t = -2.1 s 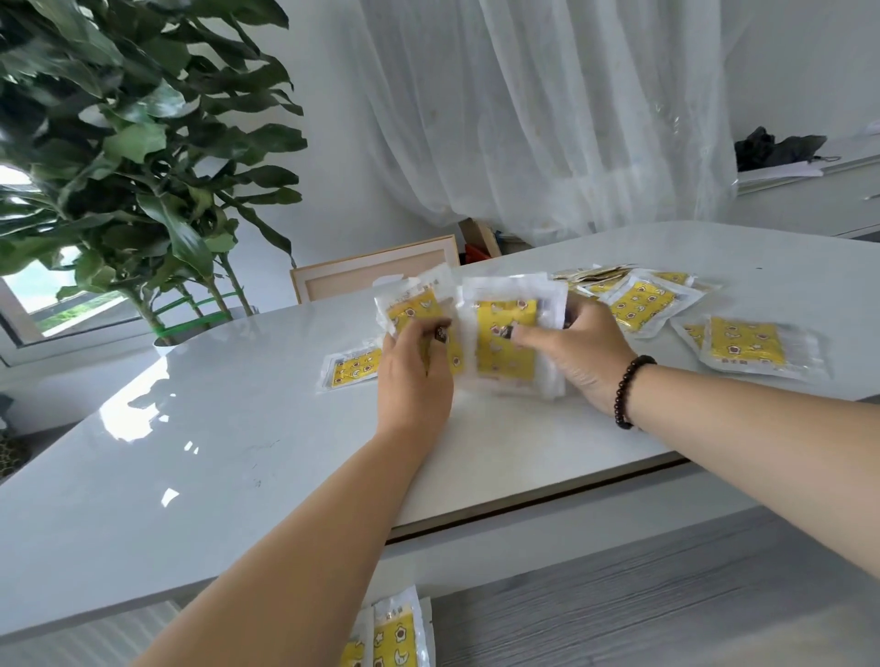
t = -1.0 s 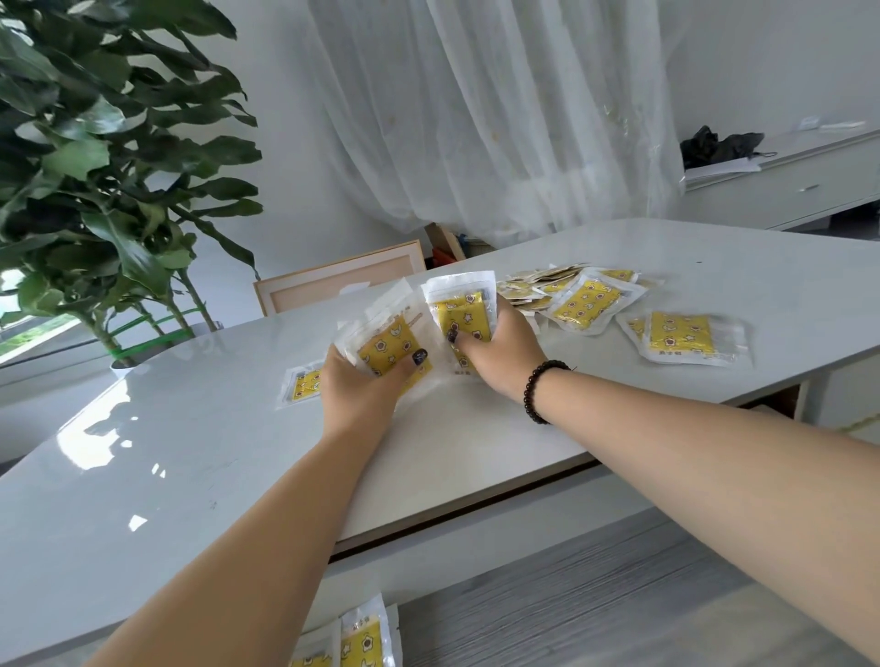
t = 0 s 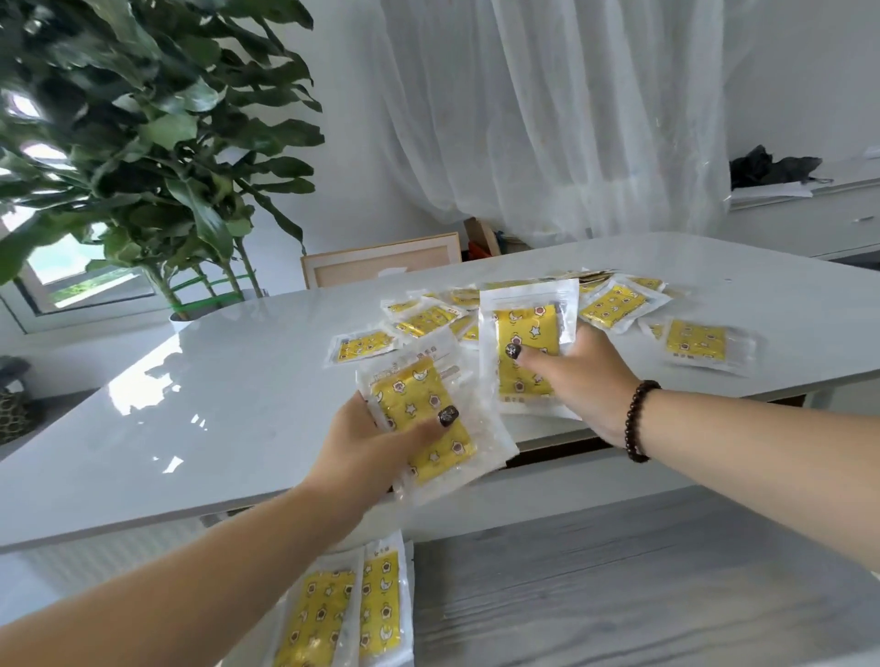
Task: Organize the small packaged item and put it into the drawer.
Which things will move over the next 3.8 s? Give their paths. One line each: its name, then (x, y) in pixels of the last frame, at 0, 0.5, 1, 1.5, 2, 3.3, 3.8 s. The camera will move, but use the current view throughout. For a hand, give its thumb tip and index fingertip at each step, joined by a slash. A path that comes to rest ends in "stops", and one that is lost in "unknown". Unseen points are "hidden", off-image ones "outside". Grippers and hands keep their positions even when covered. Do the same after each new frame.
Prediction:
yellow patterned sachet: (424, 417) (422, 571) (445, 594) (430, 603) (418, 608) (413, 589) (413, 589)
yellow patterned sachet: (528, 348) (549, 569) (514, 560) (509, 583) (476, 592) (476, 584) (476, 584)
left hand: (449, 422)/(435, 400) (447, 558)/(415, 523) (442, 569)/(426, 540) (405, 583)/(392, 545) (399, 578)/(388, 535) (391, 521)/(373, 515) (507, 429)/(464, 431)
right hand: (514, 346)/(517, 330) (538, 577)/(527, 571) (496, 566)/(492, 548) (497, 573)/(493, 563) (465, 578)/(474, 563) (533, 538)/(557, 540) (637, 413)/(649, 421)

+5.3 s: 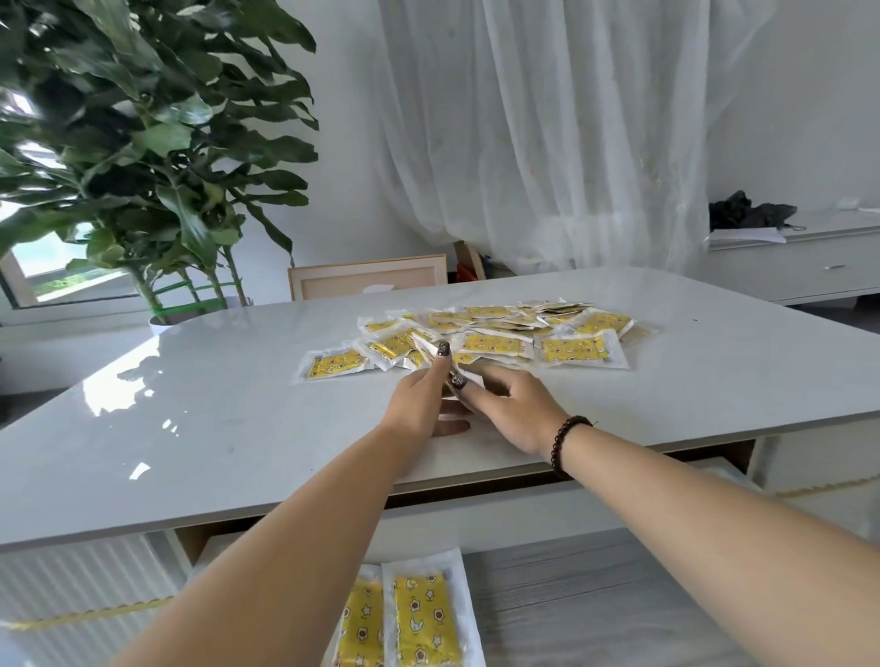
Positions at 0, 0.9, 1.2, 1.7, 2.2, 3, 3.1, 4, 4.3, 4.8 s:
small stack of yellow sachets: (447, 371) (415, 366) (455, 379) (434, 376) (419, 375) stops
small bunch of yellow sachets: (576, 349) (576, 349) (576, 349) (576, 349) (576, 349) (576, 349) (576, 349) (538, 363) (539, 373) (548, 384)
left hand: (444, 357)/(469, 374) (406, 368)/(416, 358) (431, 362)/(455, 373) (431, 379)/(435, 368) (412, 372)/(400, 369) (414, 369)/(405, 360) (414, 368)/(405, 360) (417, 370)/(408, 359) (417, 372)/(408, 359) (409, 372)/(402, 365)
right hand: (455, 375)/(448, 376) (530, 351)/(538, 354) (494, 361)/(497, 351) (512, 354)/(515, 352) (476, 378)/(499, 359) (477, 375)/(498, 381) (472, 390)/(484, 373) (528, 368)/(555, 350) (527, 367)/(558, 356) (536, 374)/(563, 382)

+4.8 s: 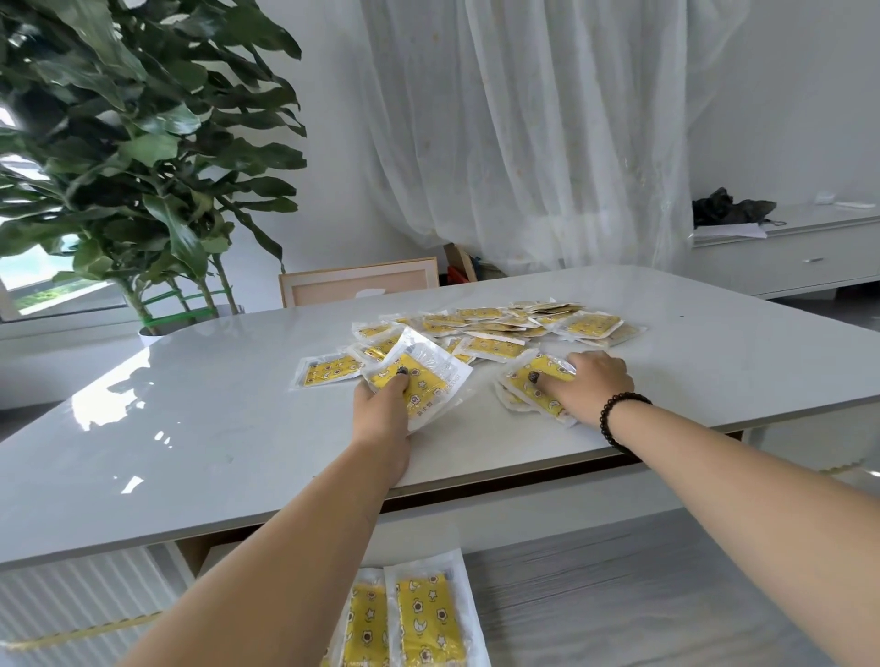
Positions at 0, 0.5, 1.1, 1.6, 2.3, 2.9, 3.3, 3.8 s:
small stack of yellow sachets: (415, 381) (425, 387) (348, 480) outside outside outside (340, 599) outside
small bunch of yellow sachets: (542, 384) (547, 385) (532, 419) (474, 471) (440, 563) (400, 563) outside outside
left hand: (405, 376)/(398, 369) (409, 387)/(406, 350) (339, 422)/(375, 416) (387, 574)/(384, 591) (452, 598)/(484, 599) (361, 555)/(382, 585) (373, 639)/(361, 665) (357, 600)/(361, 609)
right hand: (530, 374)/(557, 381) (544, 382)/(578, 387) (512, 413)/(527, 388) (462, 423)/(472, 423) (473, 499)/(506, 544) (438, 556)/(503, 388) (411, 659)/(407, 607) (432, 630)/(427, 567)

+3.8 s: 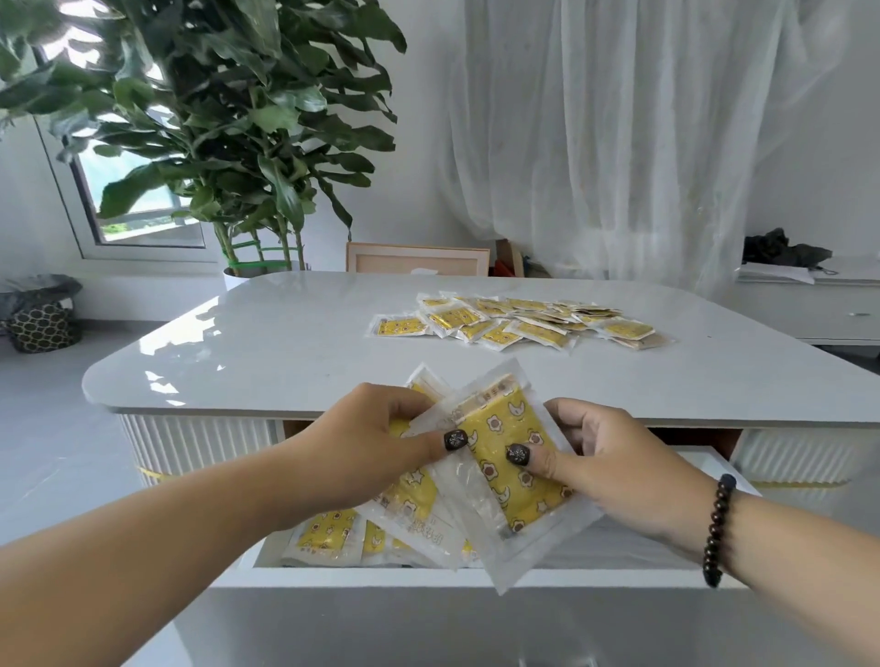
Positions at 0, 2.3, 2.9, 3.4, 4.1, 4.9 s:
small stack of yellow sachets: (413, 488) (490, 527) (498, 525) (489, 496) stops
small bunch of yellow sachets: (513, 461) (540, 517) (540, 515) (538, 501) stops
left hand: (469, 433)/(466, 443) (501, 517)/(489, 480) (494, 483)/(497, 465) (514, 393)/(522, 391) (461, 345)/(454, 319) (480, 334)/(462, 319)
right hand: (511, 455)/(502, 436) (538, 516)/(541, 516) (529, 502)/(567, 505) (529, 435)/(540, 454) (485, 348)/(488, 334) (511, 334)/(532, 319)

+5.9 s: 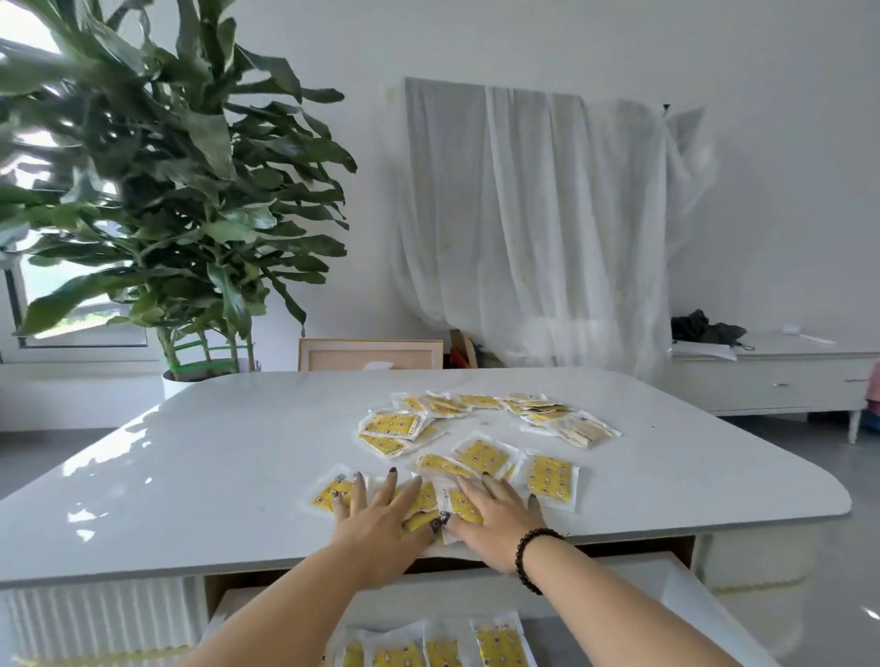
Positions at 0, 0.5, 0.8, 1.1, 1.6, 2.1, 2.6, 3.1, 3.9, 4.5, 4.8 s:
pile of yellow sachets: (461, 461) (457, 479) (469, 476) (480, 479) (467, 476) (449, 479) (446, 487) (438, 483) (433, 470) (442, 497) (442, 497)
yellow patterned sachet: hidden hidden hidden hidden hidden hidden hidden (451, 432) (474, 418) (550, 496) (564, 512)
left hand: (431, 518)/(420, 471) (432, 423)/(423, 399) (488, 410)/(483, 389) (490, 415)/(479, 404) (459, 438)/(459, 432) (441, 412)/(425, 397) (443, 421)/(428, 407) (423, 417)/(415, 407) (449, 492)/(450, 465) (443, 488)/(439, 466) (404, 454)/(416, 461)
right hand: (447, 511)/(456, 469) (504, 418)/(516, 397) (516, 396)/(532, 381) (505, 412)/(515, 400) (489, 437)/(486, 426) (465, 433)/(481, 436) (452, 433)/(463, 421) (469, 432)/(462, 434) (500, 398)/(492, 411) (581, 461)/(569, 473) (594, 479)/(588, 484)

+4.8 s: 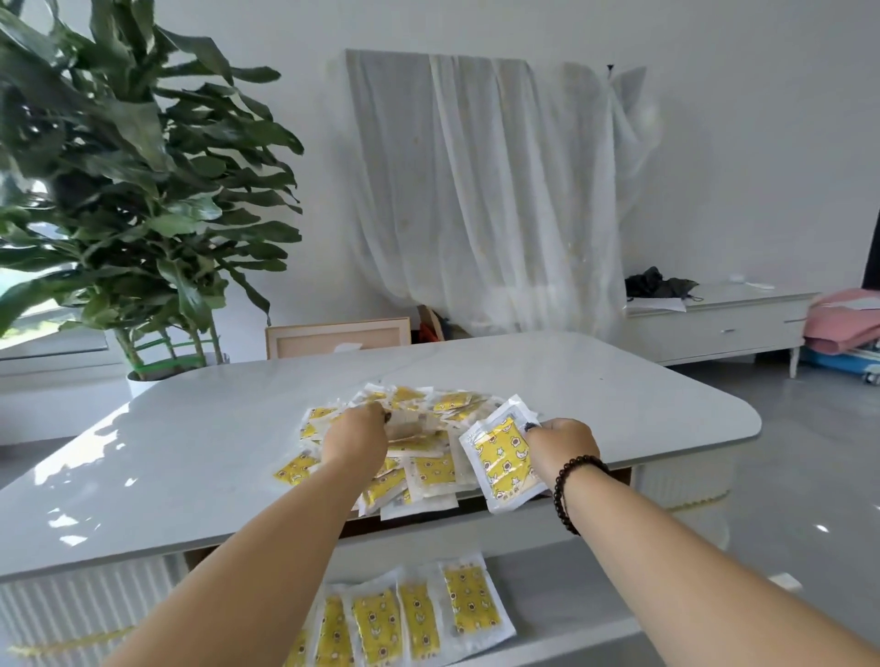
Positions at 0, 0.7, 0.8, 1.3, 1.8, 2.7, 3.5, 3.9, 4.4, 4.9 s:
yellow patterned sachet: (505, 458) (425, 449) (423, 450) (418, 501) (434, 448) (383, 498) (275, 466) (280, 468) (287, 472) (300, 502)
yellow patterned sachet: (400, 426) (373, 429) (386, 426) (351, 452) (337, 475) (368, 486) (264, 460) (273, 463) (281, 467) (295, 497)
yellow patterned sachet: hidden hidden hidden hidden hidden hidden (437, 470) (438, 469) (442, 468) (428, 445)
left hand: (362, 424)/(375, 429) (364, 423)/(379, 453) (353, 428)/(380, 449) (334, 486)/(303, 387) (322, 488)/(315, 482) (363, 502)/(357, 476) (257, 466)/(247, 447) (264, 466)/(254, 447) (272, 472)/(262, 450) (283, 503)/(253, 438)
right hand: (528, 427)/(525, 432) (445, 422)/(434, 437) (445, 386)/(428, 419) (405, 456)/(401, 432) (442, 445)/(445, 409) (384, 477)/(408, 503) (437, 494)/(446, 457) (473, 467)/(471, 485) (490, 477)/(461, 461) (466, 433)/(454, 433)

